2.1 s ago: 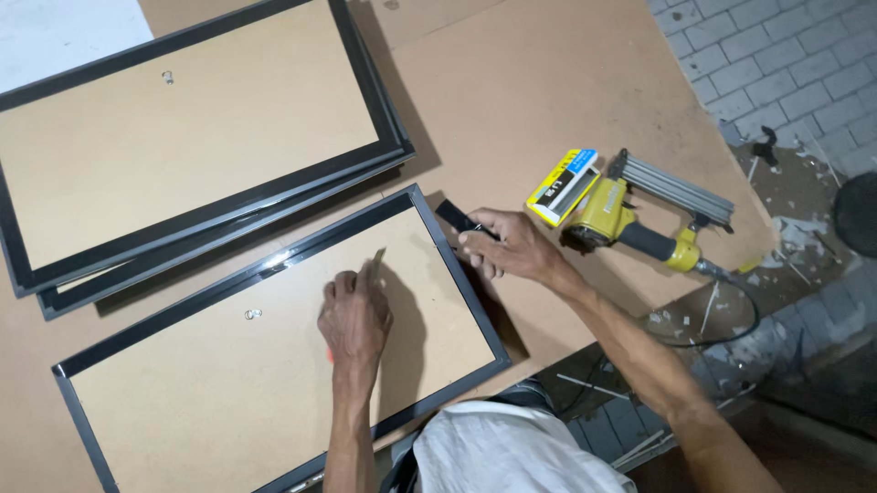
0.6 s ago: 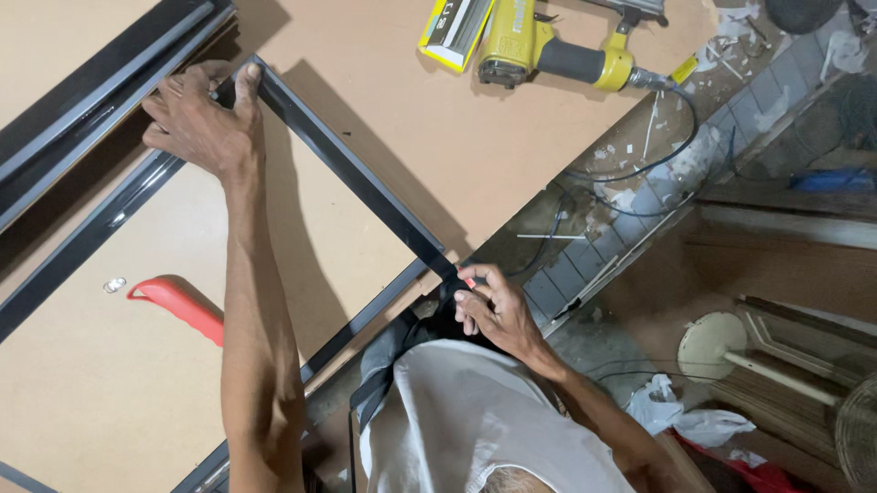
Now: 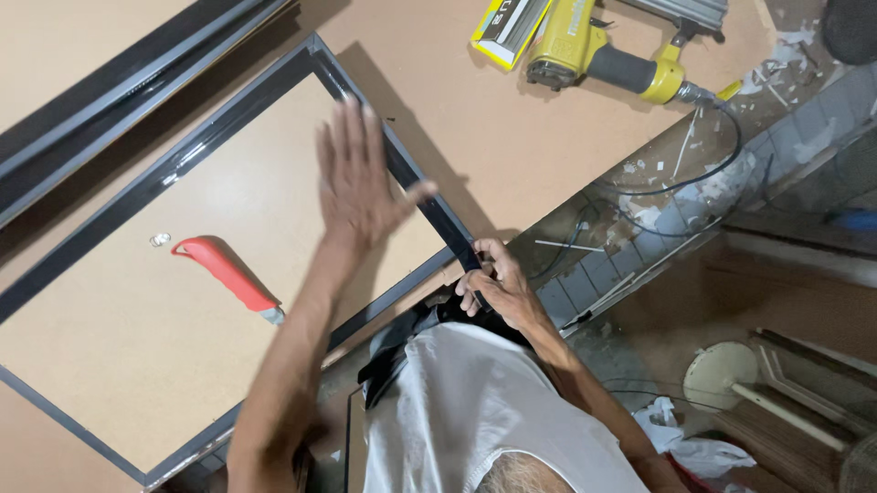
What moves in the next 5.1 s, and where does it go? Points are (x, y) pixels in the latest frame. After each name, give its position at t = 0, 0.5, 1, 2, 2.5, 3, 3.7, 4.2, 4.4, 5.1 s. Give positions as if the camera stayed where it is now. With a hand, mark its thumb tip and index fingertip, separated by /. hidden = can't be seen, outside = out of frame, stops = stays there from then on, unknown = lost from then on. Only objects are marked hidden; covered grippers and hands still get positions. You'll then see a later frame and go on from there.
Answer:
red utility knife: (233, 277) (245, 322) (394, 289) (238, 325) (265, 311) stops
roll of black tape: (482, 278) (469, 265) (466, 268) (288, 378) (186, 427) (173, 415) (251, 453) (255, 447) (252, 455) (269, 434)
left hand: (432, 184)/(365, 115) (247, 322)/(254, 295) (398, 287)/(430, 245) (251, 375)/(233, 347) (70, 324)/(63, 319) (68, 278)/(48, 263) (45, 280)/(34, 271) (119, 348)/(47, 325) (235, 427)/(191, 390) (111, 294)/(46, 261)
right hand: (472, 271)/(467, 258) (463, 257)/(455, 264) (460, 263)/(457, 272) (279, 395)/(275, 376) (170, 443)/(191, 379) (160, 439)/(183, 380) (250, 459)/(259, 437) (240, 438)/(259, 418) (236, 438)/(250, 421) (249, 419)/(263, 396)

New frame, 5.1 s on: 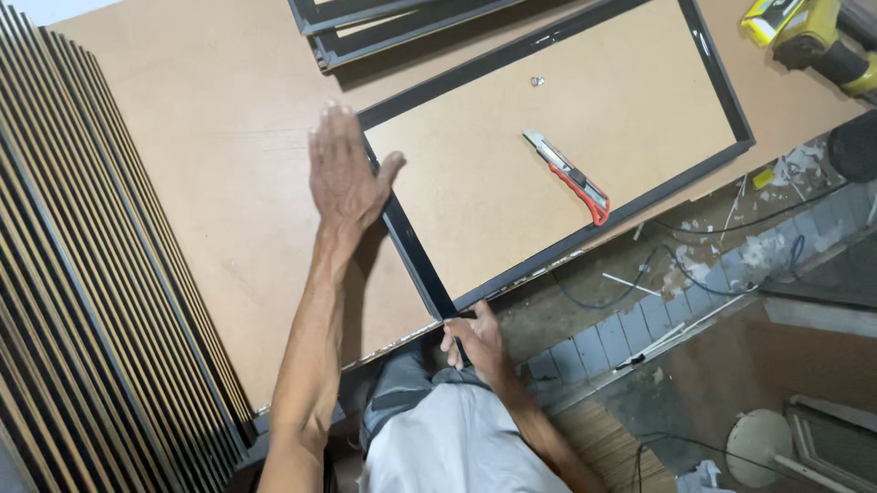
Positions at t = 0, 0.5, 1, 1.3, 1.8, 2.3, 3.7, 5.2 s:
red utility knife: (569, 178) (569, 178) (579, 178) (575, 164) (385, 337) (394, 266) (532, 146) (532, 146)
roll of black tape: (460, 342) (459, 346) (449, 335) (451, 339) (445, 325) (501, 343) (640, 192) (752, 124)
left hand: (399, 153)/(352, 113) (422, 178)/(386, 138) (583, 190)/(570, 160) (584, 169)/(597, 147) (388, 337)/(412, 302) (442, 291)/(375, 240) (417, 301)/(412, 305) unknown
right hand: (449, 320)/(455, 306) (447, 326)/(441, 327) (443, 321)/(433, 322) (441, 312)/(435, 322) (441, 313)/(434, 328) (483, 349)/(480, 356) (612, 200)/(571, 191) (719, 142)/(717, 136)

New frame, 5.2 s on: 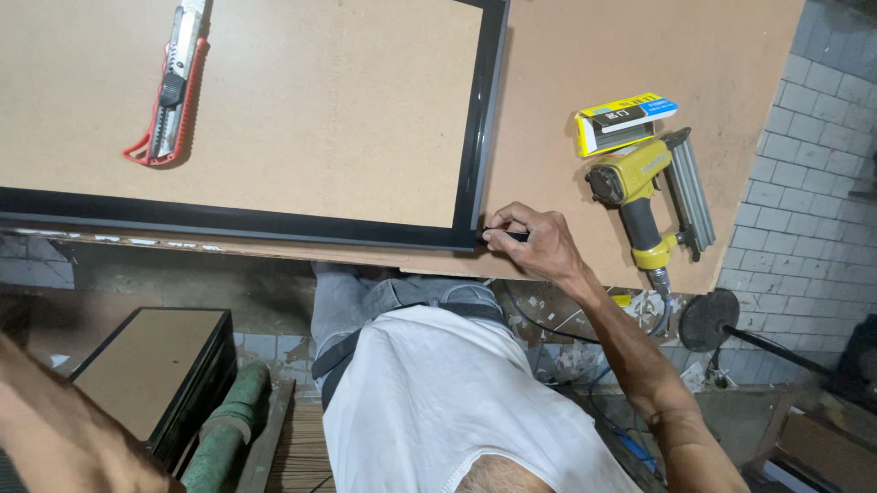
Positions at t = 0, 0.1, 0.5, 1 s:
right hand: (492, 236)/(497, 228) (487, 232)/(492, 226) (489, 228)/(492, 215) (654, 222)/(683, 178)

